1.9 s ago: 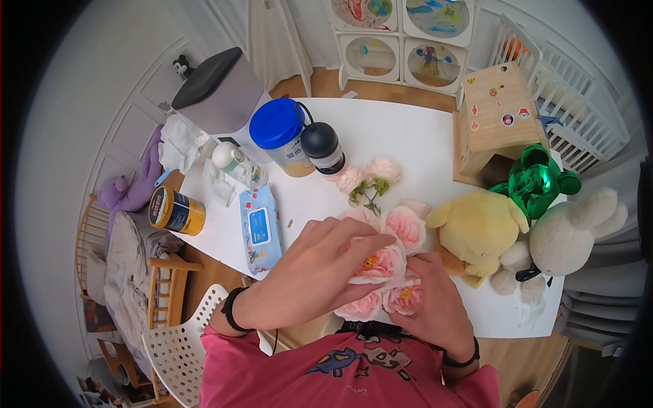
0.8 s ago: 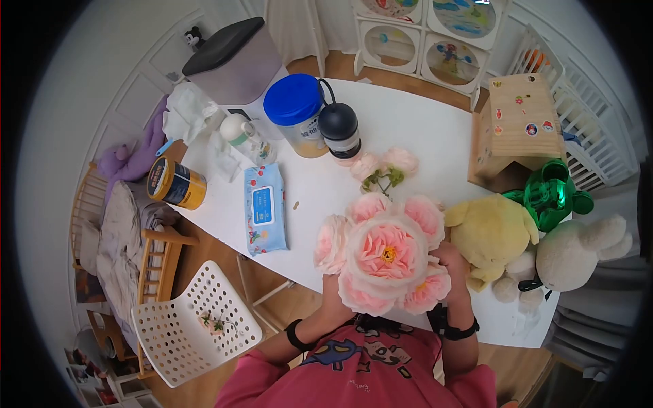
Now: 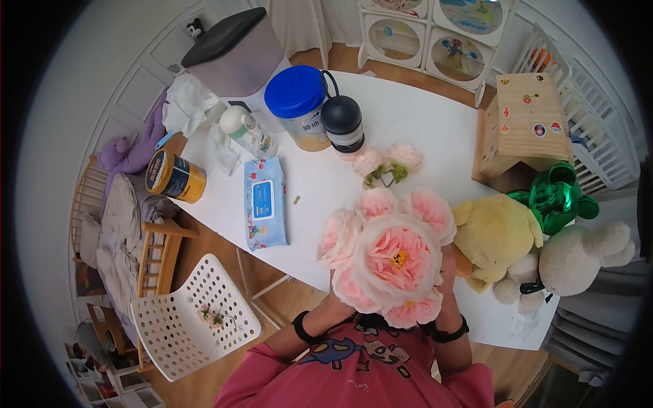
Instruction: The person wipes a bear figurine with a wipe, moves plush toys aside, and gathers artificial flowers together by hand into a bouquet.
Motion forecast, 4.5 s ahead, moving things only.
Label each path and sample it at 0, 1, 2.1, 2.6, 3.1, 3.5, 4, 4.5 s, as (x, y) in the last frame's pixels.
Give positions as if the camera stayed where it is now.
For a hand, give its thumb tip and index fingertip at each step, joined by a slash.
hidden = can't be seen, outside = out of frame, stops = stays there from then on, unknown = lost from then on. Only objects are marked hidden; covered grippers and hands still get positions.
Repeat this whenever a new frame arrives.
right hand: (405, 266)/(407, 245) (396, 293)/(413, 243) (385, 288)/(388, 249) (408, 288)/(395, 257) (425, 276)/(399, 258) (424, 268)/(394, 258) (424, 263)/(396, 253) (423, 264)/(397, 250)

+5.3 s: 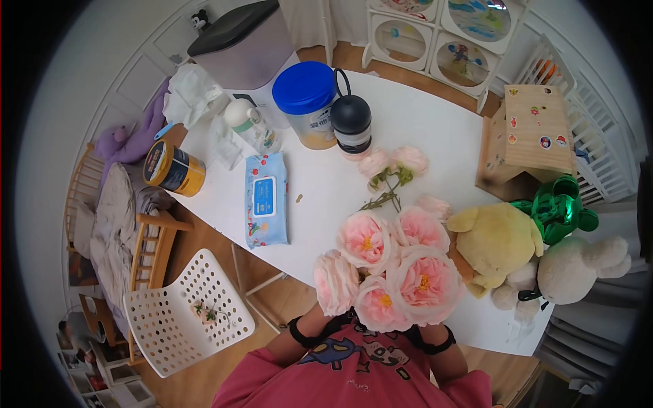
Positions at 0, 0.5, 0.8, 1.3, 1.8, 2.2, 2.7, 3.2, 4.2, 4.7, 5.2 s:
bouquet of pink artificial roses: (389, 269) (394, 272) (394, 268) (393, 267) (394, 267) (392, 261) (402, 257) stops
left hand: (358, 271)/(353, 260) (370, 278)/(362, 258) (374, 282)/(367, 251) (371, 278)/(358, 245) (369, 289)/(366, 265) (377, 291)/(370, 263) (387, 279)/(378, 253) unknown
right hand: (418, 269)/(395, 250) (435, 292)/(411, 272) (425, 286)/(405, 266) (421, 286)/(409, 265) (417, 283)/(413, 260) (410, 287)/(411, 264) (408, 269)/(408, 251) (391, 281)/(408, 254) (396, 286)/(410, 255) (394, 292)/(405, 260) (389, 289)/(403, 259)

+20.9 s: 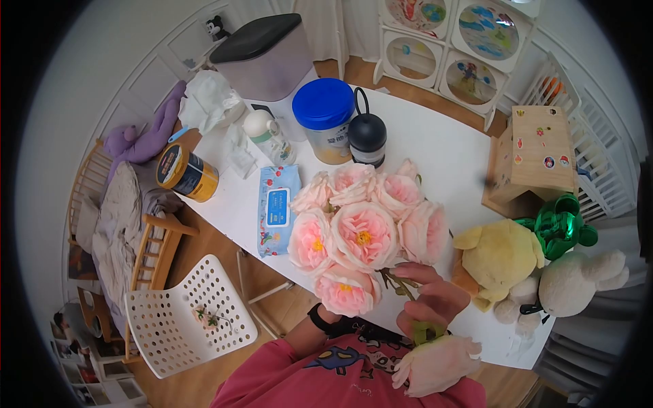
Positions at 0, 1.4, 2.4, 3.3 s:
pink artificial rose with stem: (437, 363) (409, 314) (396, 288) hidden
right hand: (390, 304)/(410, 301) (370, 301)/(374, 273) (373, 293)/(373, 272) (429, 209)/(435, 203)

